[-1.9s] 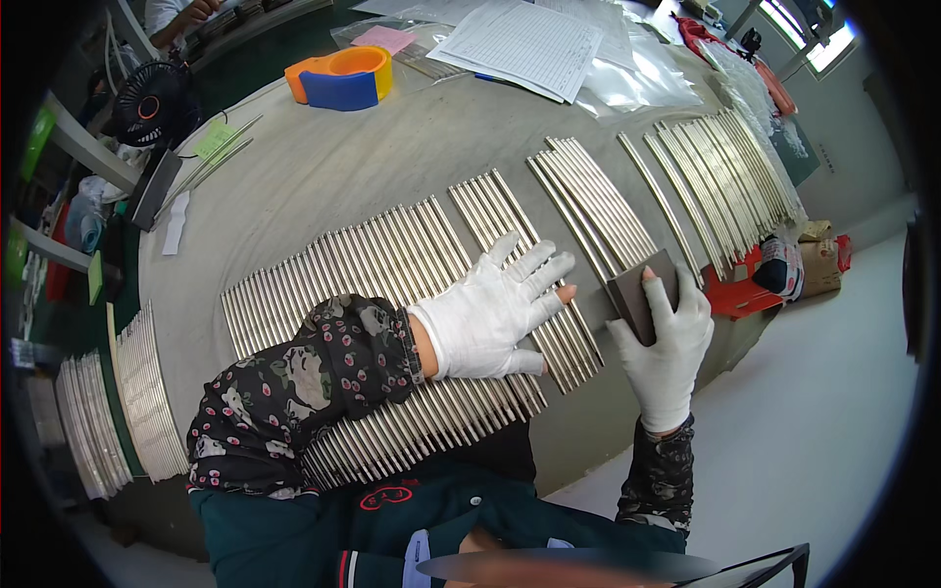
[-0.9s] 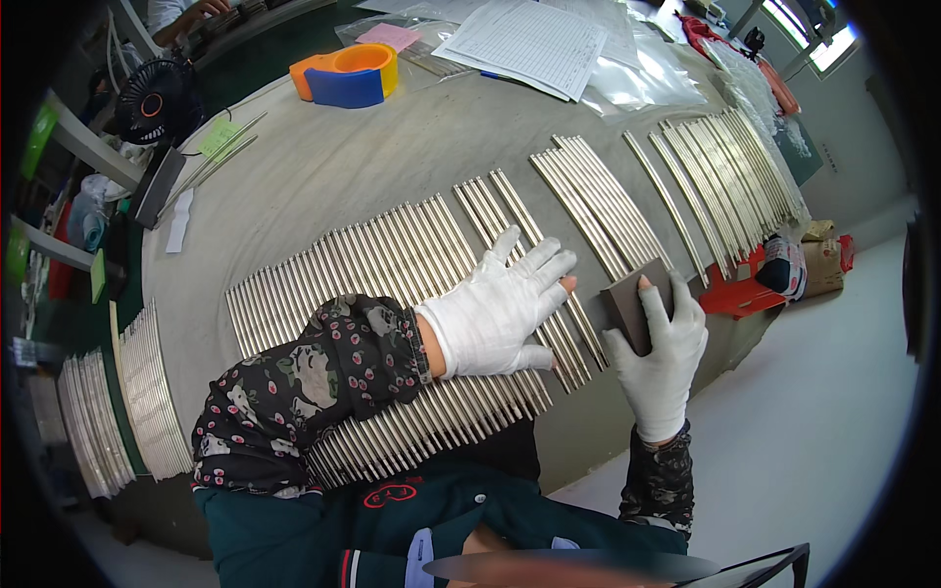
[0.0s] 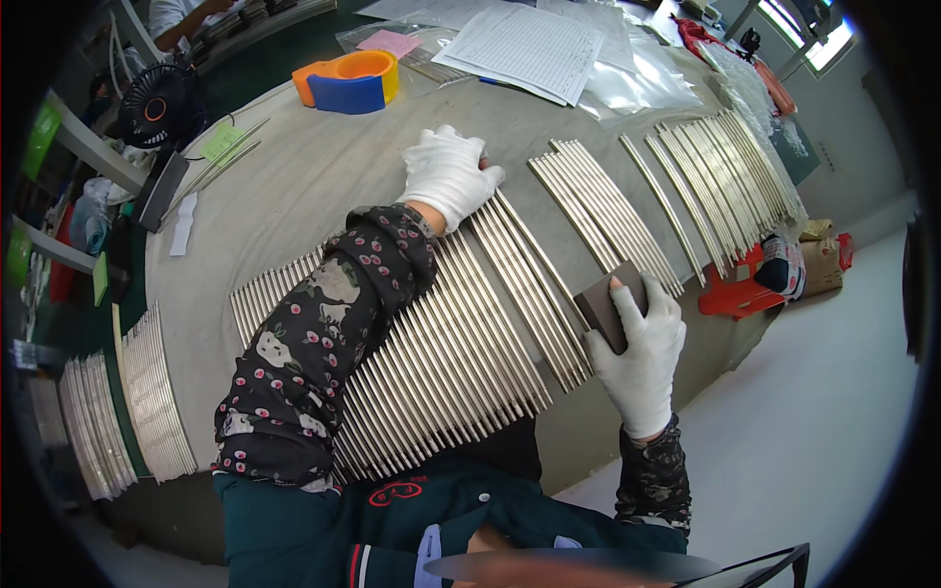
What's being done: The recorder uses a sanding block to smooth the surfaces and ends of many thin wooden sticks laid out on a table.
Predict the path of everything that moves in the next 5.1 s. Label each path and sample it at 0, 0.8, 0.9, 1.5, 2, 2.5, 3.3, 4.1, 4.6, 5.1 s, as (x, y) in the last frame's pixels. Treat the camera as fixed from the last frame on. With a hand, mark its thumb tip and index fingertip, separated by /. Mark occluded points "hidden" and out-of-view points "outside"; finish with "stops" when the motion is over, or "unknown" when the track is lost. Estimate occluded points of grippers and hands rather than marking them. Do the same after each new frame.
dark brown sanding block: (612, 306) (604, 303) (604, 303) (603, 301) (609, 304) (534, 222) (561, 198) (620, 265) (602, 308) (611, 299)
thin shiny stick: (556, 273) (561, 281) (558, 273) (566, 282) (565, 270) (521, 185) (521, 186) (583, 253) stops
thin shiny stick: hidden hidden hidden hidden hidden hidden hidden (547, 283) (547, 283) (557, 261)
left hand: (495, 177)/(473, 169) (511, 166)/(496, 167) (488, 170)/(467, 161) (497, 163)/(471, 161) (515, 154)/(503, 156) (515, 158)/(505, 164) (515, 164)/(501, 169) (522, 155)/(503, 150) (475, 189)/(450, 173) (484, 188)/(450, 172)
right hand: (596, 336)/(616, 284) (585, 330)/(608, 281) (586, 331)/(609, 281) (585, 330)/(608, 281) (588, 332)/(615, 285) (531, 249)/(551, 195) (547, 222)/(564, 183) (604, 295)/(621, 245) (582, 343)/(604, 288) (591, 335)/(617, 279)

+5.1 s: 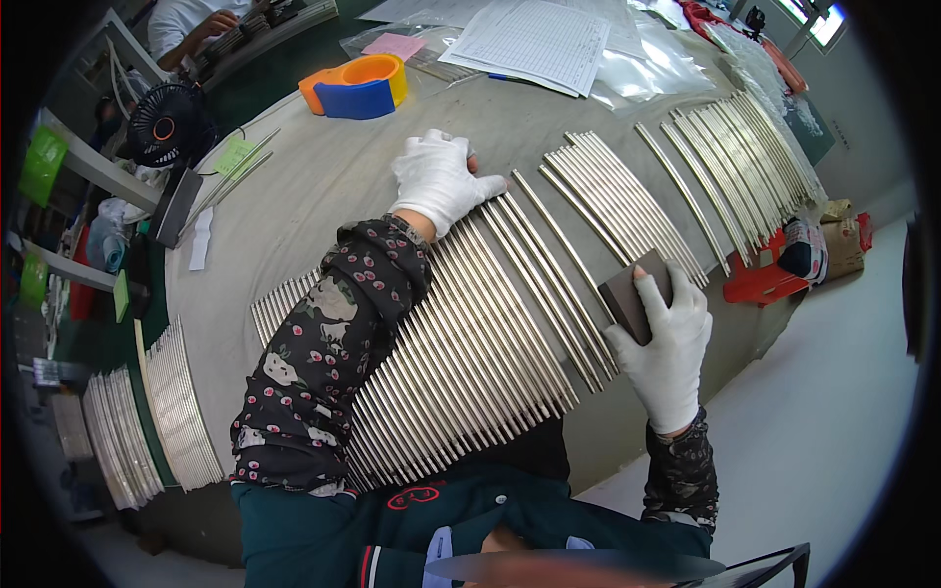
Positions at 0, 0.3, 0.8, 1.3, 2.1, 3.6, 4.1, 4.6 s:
dark brown sanding block: (635, 294) (669, 281) (612, 301) (617, 300) (561, 191) (599, 177) (601, 181) (608, 187)
thin shiny stick: (566, 276) (566, 276) (566, 288) (579, 283) (524, 198) (578, 261) (578, 254) (580, 267)
left hand: (502, 187)/(466, 172) (497, 188)/(471, 173) (501, 189)/(486, 180) (517, 154)/(514, 161) (519, 164)/(514, 174) (523, 167)/(518, 177) stops
right hand: (616, 332)/(640, 274) (647, 311)/(674, 257) (598, 334)/(618, 277) (596, 330)/(620, 277) (548, 219)/(563, 171) (577, 209)/(594, 163) (585, 208)/(603, 165) (590, 216)/(604, 172)

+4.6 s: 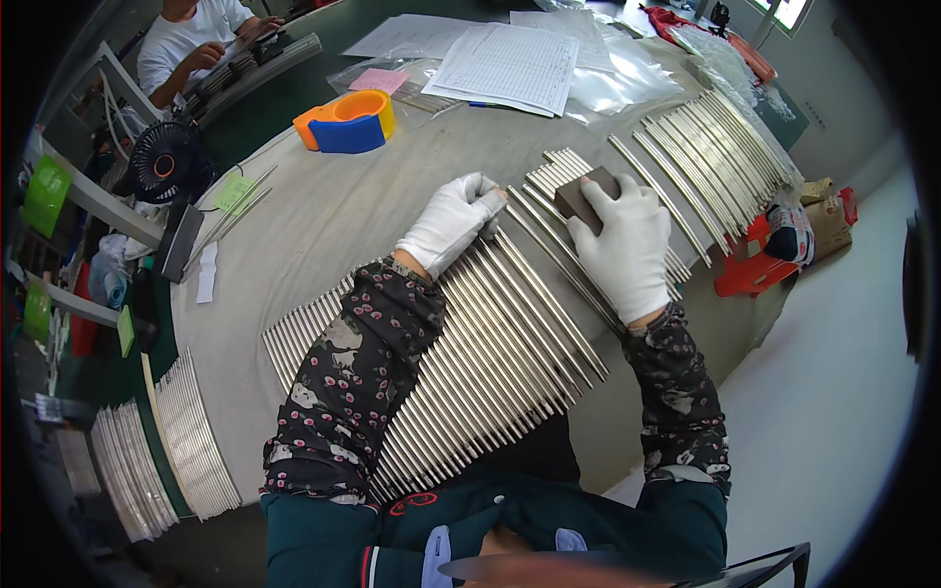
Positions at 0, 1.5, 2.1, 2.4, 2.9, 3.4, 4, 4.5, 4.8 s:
dark brown sanding block: (587, 198) (599, 210) (635, 273) (626, 299) (614, 318) (609, 298) (558, 222) (615, 295) (625, 297)
thin shiny stick: (568, 275) (571, 278) (579, 250) (579, 250) (579, 250) (579, 250) hidden hidden hidden
pair of thin shiny sticks: (556, 301) (556, 301) (556, 301) (548, 288) (554, 283) (557, 285) (560, 286) (550, 258) (559, 255)
left hand: (506, 195)/(502, 204) (503, 199)/(503, 206) (478, 185)/(477, 160) (471, 262)/(482, 215) (496, 255)/(500, 202) unknown
right hand: (572, 227)/(582, 185) (592, 239)/(601, 192) (621, 310)/(628, 260) (618, 334)/(624, 282) (608, 356)/(612, 303) (601, 333)/(607, 280) (552, 250)/(554, 205) (607, 329)/(612, 275) (619, 329)/(627, 276)

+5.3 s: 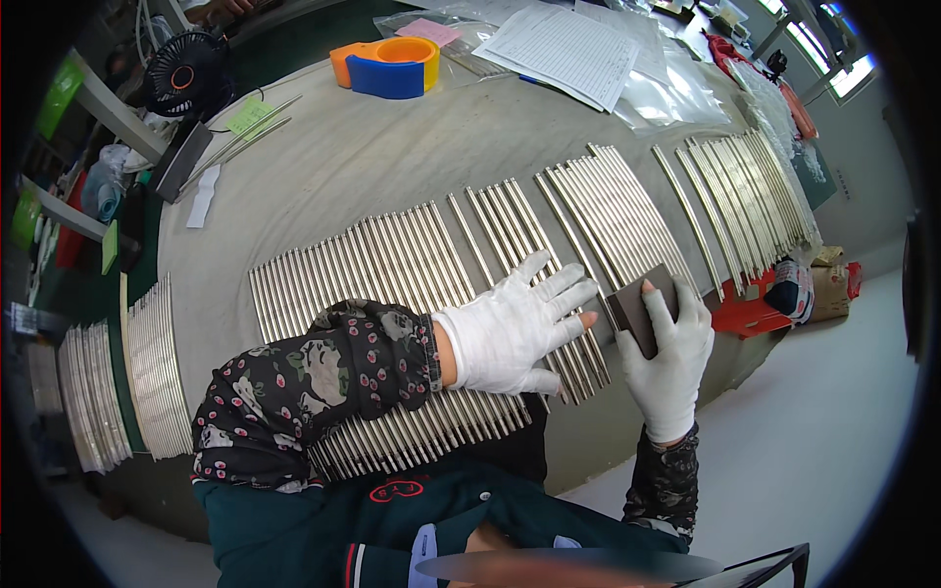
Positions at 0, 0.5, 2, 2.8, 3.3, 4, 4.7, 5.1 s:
dark brown sanding block: (641, 307) (636, 308) (612, 317) (613, 320) (610, 202) (578, 205) (635, 291) (643, 305)
thin shiny stick: hidden hidden (565, 294) (572, 280) (575, 281) (555, 247) (591, 265) (591, 265)
batch of thin shiny sticks: (537, 282) (531, 282) (546, 308) (546, 308) (546, 308) (546, 308) (546, 308) (543, 288)
left hand: (554, 390)/(587, 312) (540, 397)/(579, 317) (506, 187)/(500, 180) (527, 174)/(521, 178) (531, 176)/(524, 186) (524, 176)/(516, 186) (521, 183)/(506, 130) (546, 394)/(577, 313)
right hand: (626, 338)/(650, 286) (622, 340)/(643, 287) (593, 349)/(615, 298) (594, 349)/(621, 302) (594, 223)/(615, 185) (563, 234)/(580, 191) (619, 322)/(636, 272) (626, 334)/(652, 285)

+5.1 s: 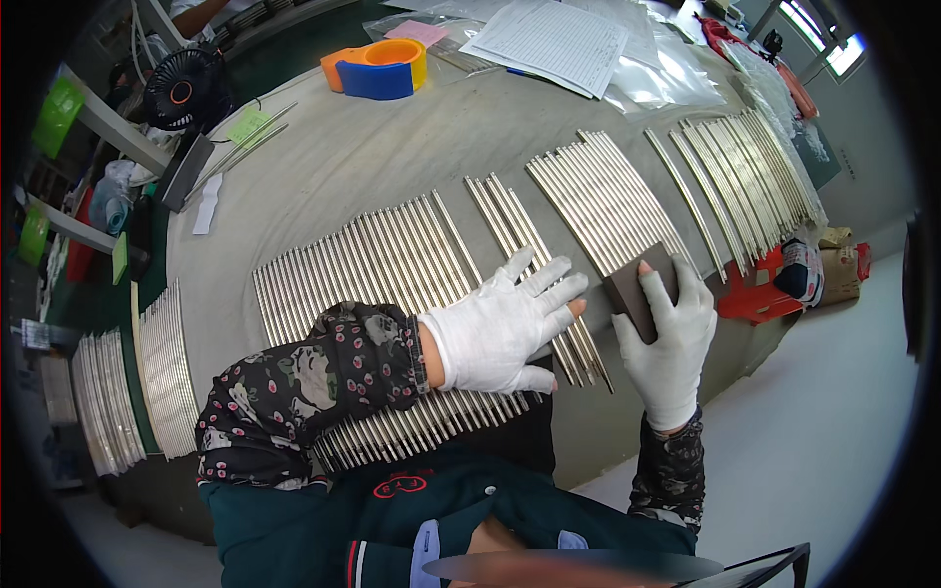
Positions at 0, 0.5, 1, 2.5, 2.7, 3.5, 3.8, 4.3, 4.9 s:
dark brown sanding block: (640, 290) (660, 371) (640, 329) (663, 354) (652, 351) (647, 344) (654, 349) (645, 341) (623, 333)
batch of thin shiny sticks: (535, 276) (568, 289) (555, 278) (557, 265) stops
batch of thin shiny sticks: (448, 287) (448, 287) (448, 287) (466, 288) (469, 287) (484, 285) (495, 282) (496, 279) (498, 291)
left hand: (546, 383)/(573, 301) (543, 286)/(566, 203) (490, 243)/(494, 168) (533, 417)/(575, 341) unknown
right hand: (624, 320)/(646, 268) (626, 421)/(669, 348) (612, 372)/(651, 307) (641, 380)/(680, 330) (631, 378)/(668, 327) (625, 367)/(664, 318) (632, 372)/(671, 324) (624, 365)/(661, 316) (604, 367)/(636, 306)

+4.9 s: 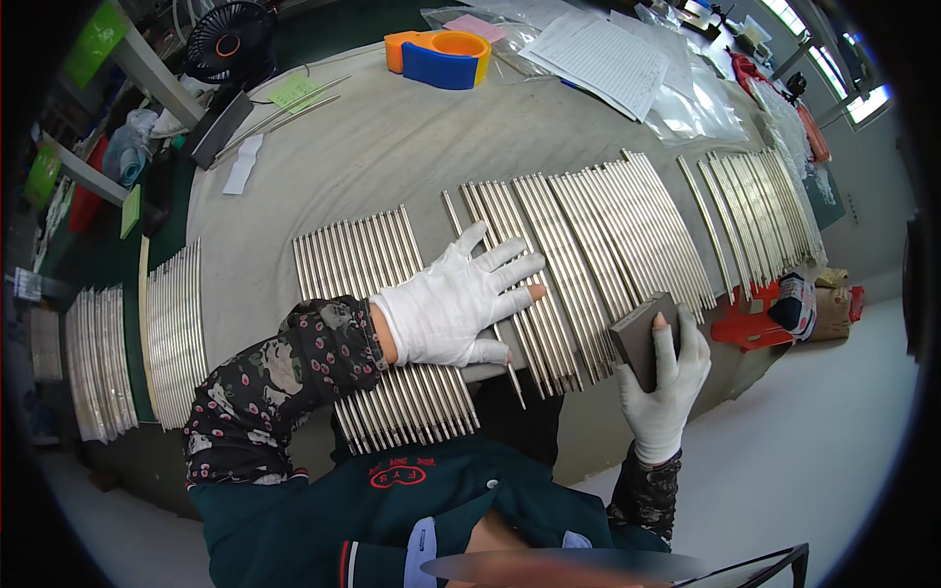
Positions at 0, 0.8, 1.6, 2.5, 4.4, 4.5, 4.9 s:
dark brown sanding block: (644, 338) (623, 301) (617, 318) (615, 315) (598, 189) (569, 201) (612, 190)
thin shiny stick: hidden hidden (572, 273) (572, 272) (569, 260) (539, 185) (577, 275)
left hand: (506, 359)/(542, 284) (513, 194)/(511, 172) (523, 187)/(510, 179) (531, 163)/(528, 164) (530, 181)/(531, 181) stops
right hand: (621, 368)/(661, 314) (607, 333)/(638, 274) (600, 347)/(637, 294) (594, 342)/(631, 295) (559, 230)/(573, 182) (561, 232)/(574, 183) (599, 214)/(616, 173)

